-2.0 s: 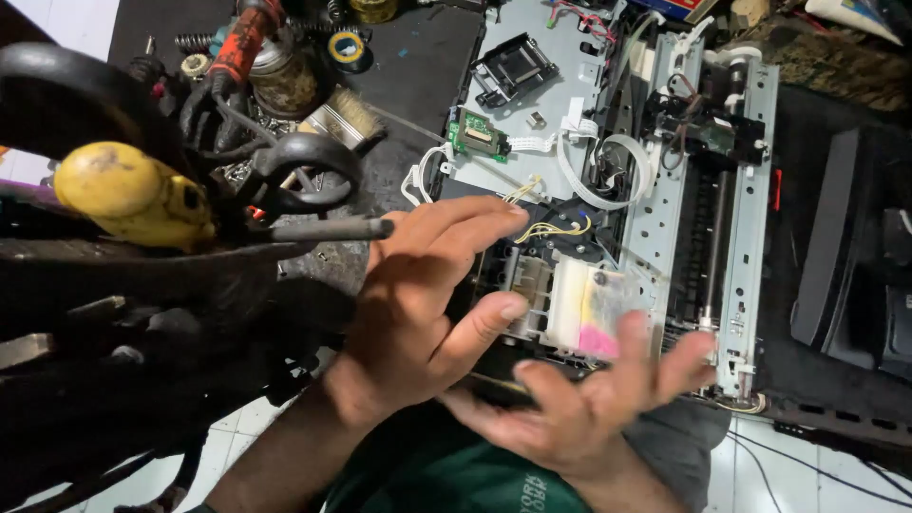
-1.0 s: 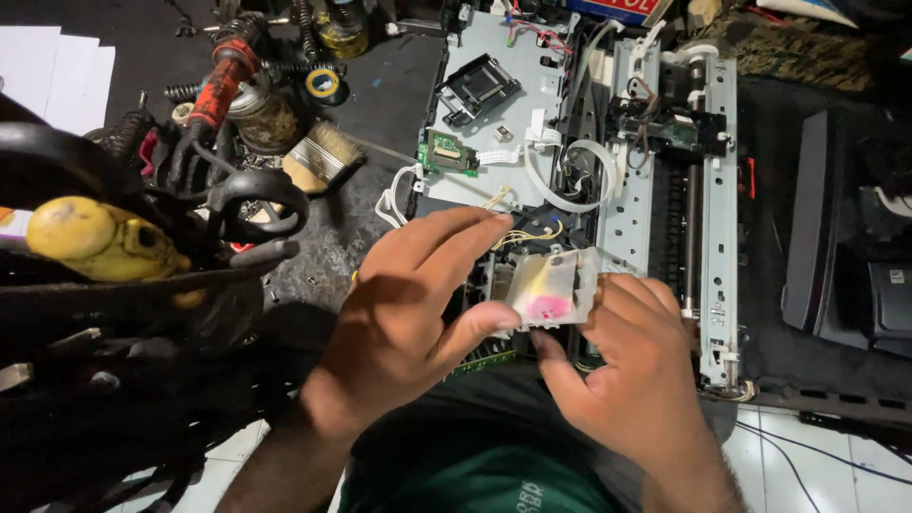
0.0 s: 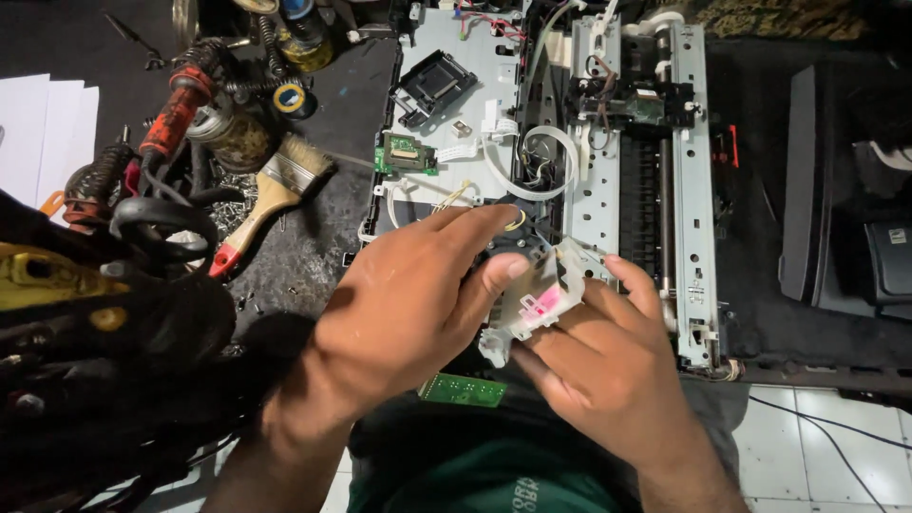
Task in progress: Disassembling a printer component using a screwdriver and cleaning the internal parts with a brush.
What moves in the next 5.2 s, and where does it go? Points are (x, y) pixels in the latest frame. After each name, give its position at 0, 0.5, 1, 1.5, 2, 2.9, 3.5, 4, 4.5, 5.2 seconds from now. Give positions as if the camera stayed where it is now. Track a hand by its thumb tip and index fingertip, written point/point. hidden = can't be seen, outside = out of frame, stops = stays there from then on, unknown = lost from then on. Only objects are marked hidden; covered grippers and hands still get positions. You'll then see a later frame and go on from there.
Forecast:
black and red multi-bit screwdriver: (727, 147) (727, 147) (727, 147) (727, 147) (727, 147) (724, 158) (889, 215) outside (868, 312) (788, 282)
translucent white ink damper assembly with pink stain: (542, 296) (550, 287) (519, 290) (519, 289) (512, 288) (518, 299) (513, 324) (512, 306) stops
narrow green circuit board: (465, 389) (480, 389) (457, 383) (453, 378) (446, 380) (462, 399) (446, 404) (449, 398) stops
left hand: (521, 267)/(513, 205) (489, 253)/(492, 212) (467, 236)/(478, 219) (481, 228)/(495, 222) (482, 225)/(496, 228) (508, 241)/(518, 257) (532, 316)/(537, 249) (501, 255)/(534, 251) (512, 277)/(541, 265) (502, 272)/(542, 254)
right hand: (517, 333)/(527, 337) (535, 312)/(526, 322) (617, 297)/(602, 289) (552, 316)/(542, 310) (576, 326)/(591, 313) (705, 185)/(739, 162) (887, 241)/(870, 239) outside outside/(769, 293) (858, 317)/(690, 270)

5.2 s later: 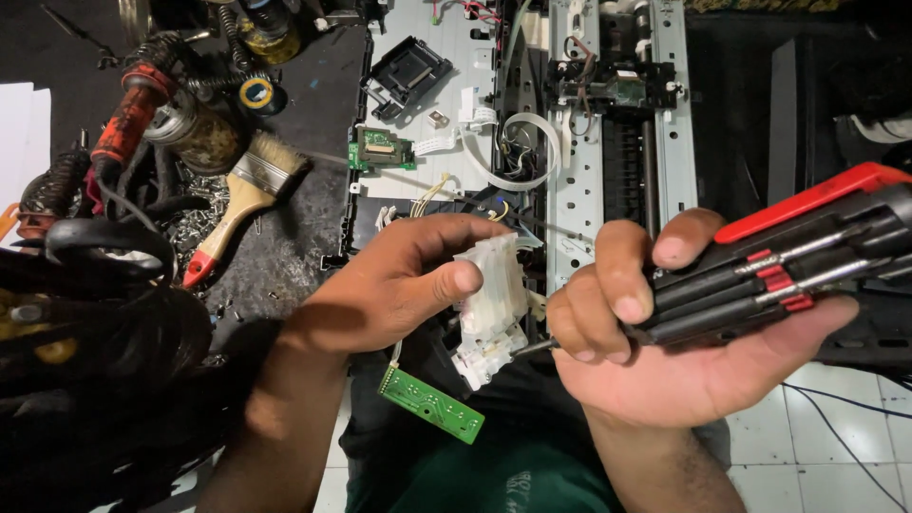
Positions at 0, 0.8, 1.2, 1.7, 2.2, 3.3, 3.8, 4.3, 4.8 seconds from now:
black and red multi-bit screwdriver: (762, 278) (768, 401) (719, 389) (636, 380) (667, 283) (730, 257) (719, 280) (715, 281) (708, 289)
translucent white ink damper assembly with pink stain: (489, 306) (487, 327) (488, 303) (485, 310) (485, 284) (484, 266) stops
narrow green circuit board: (432, 405) (428, 416) (429, 397) (399, 394) (412, 372) (424, 360) (417, 358) stops
left hand: (474, 272)/(519, 248) (523, 318)/(522, 250) (537, 327)/(514, 230) (465, 360)/(458, 213) (465, 369)/(455, 199) (466, 330)/(459, 225) (460, 332)/(453, 236) (460, 329)/(451, 234) (456, 329)/(447, 232)
right hand: (834, 309)/(663, 266) (899, 481)/(826, 338) (846, 441)/(769, 315) (773, 440)/(685, 320) (761, 320)/(673, 234) (818, 302)/(703, 217) (837, 323)/(741, 237) (815, 293)/(768, 240) (881, 308)/(760, 239)

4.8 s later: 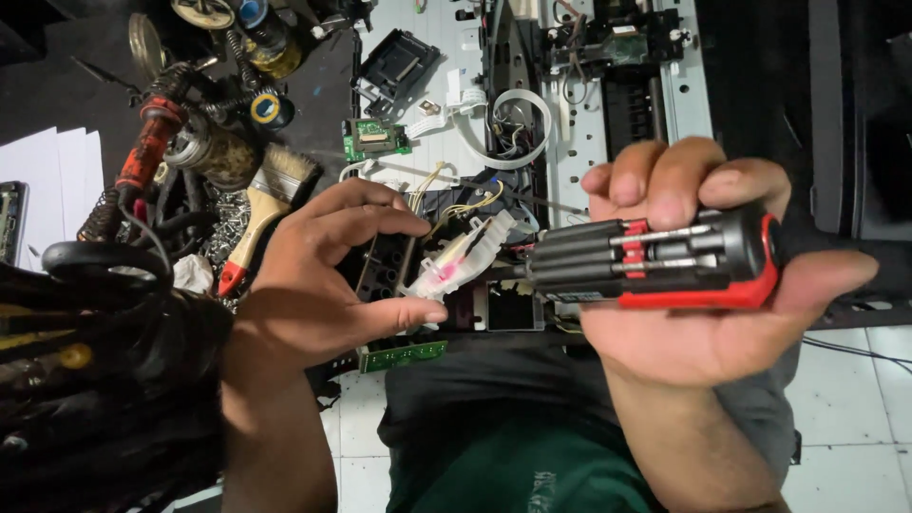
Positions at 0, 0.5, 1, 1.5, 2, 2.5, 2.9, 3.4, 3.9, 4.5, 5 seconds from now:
black and red multi-bit screwdriver: (644, 261) (653, 273) (646, 264) (653, 262) (647, 248) (631, 271) (631, 288) (637, 279) (645, 256) (640, 261) (643, 254)
right hand: (856, 265)/(712, 199) (799, 354)/(745, 206) (859, 317)/(766, 172) (839, 242)/(749, 151) (809, 225)/(726, 167) (737, 255)/(693, 237) (761, 343)/(698, 258) (723, 251)/(709, 277) (740, 233)/(721, 246) (743, 250)/(711, 243) (743, 250)/(693, 220)

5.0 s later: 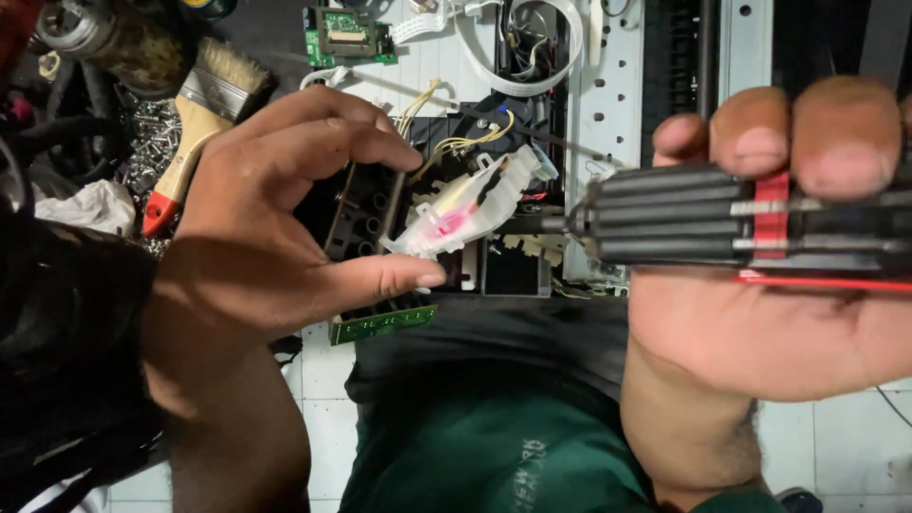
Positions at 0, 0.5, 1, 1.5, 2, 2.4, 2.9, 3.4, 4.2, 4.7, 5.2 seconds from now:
black and red multi-bit screwdriver: (744, 225) (778, 240) (794, 239) (800, 176) (775, 219) (799, 244) (776, 231) (783, 204) (846, 276) (766, 251) (763, 250)
narrow green circuit board: (383, 323) (394, 322) (397, 313) (400, 311) (396, 315) (400, 317) (397, 316) (395, 321) (391, 322) stops
right hand: outside/(843, 182) outside outside outside/(905, 139) outside outside outside outside/(908, 68) outside outside outside

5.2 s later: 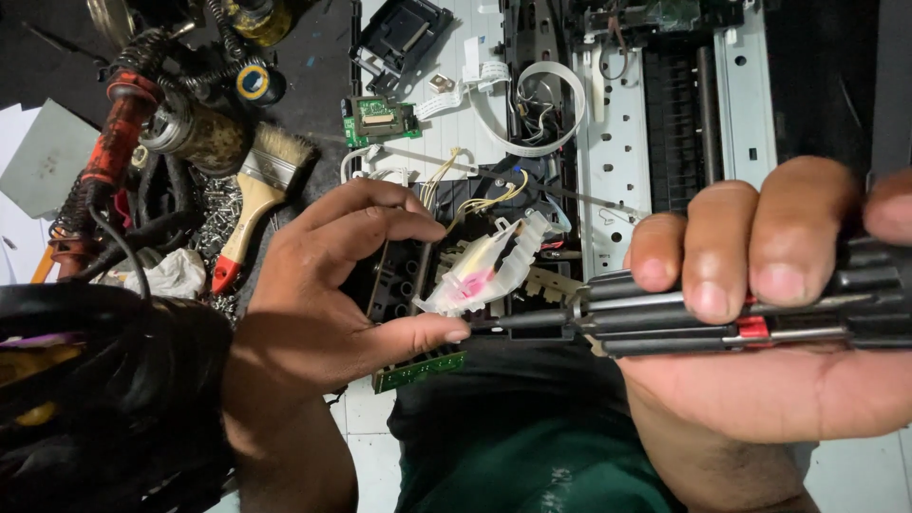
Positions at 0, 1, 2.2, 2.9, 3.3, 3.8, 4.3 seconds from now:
black and red multi-bit screwdriver: (744, 306) (743, 334) (742, 355) (757, 362) (749, 366) (739, 373) (750, 383)
right hand: outside/(872, 237) outside/(890, 268) outside outside outside outside outside

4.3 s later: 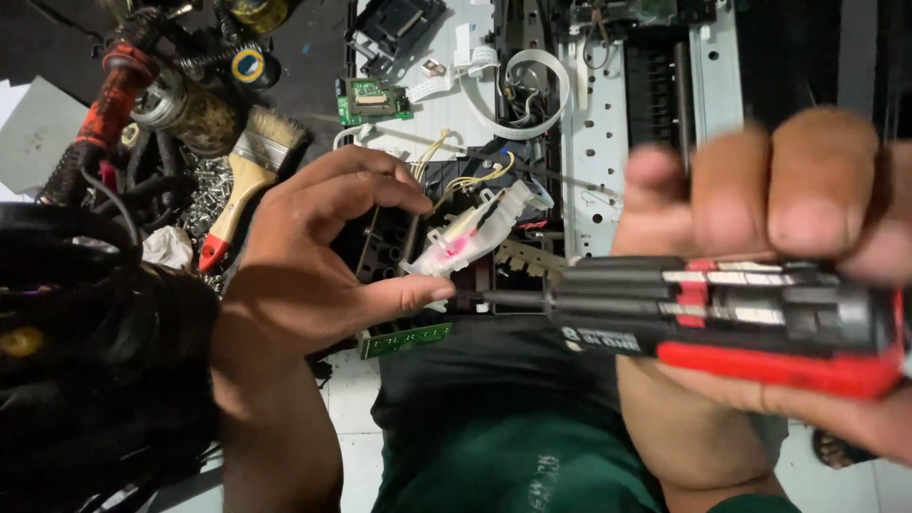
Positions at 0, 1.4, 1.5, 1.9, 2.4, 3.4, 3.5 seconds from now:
black and red multi-bit screwdriver: (712, 316) (701, 325) (699, 317) (703, 339) (721, 305) (709, 252) (721, 266)
right hand: (911, 435)/(872, 261) (853, 375)/(823, 305) (855, 303)/(830, 277) (879, 475)/(803, 299) (908, 416)/(867, 212) (872, 285)/(833, 181) (884, 291)/(848, 180)

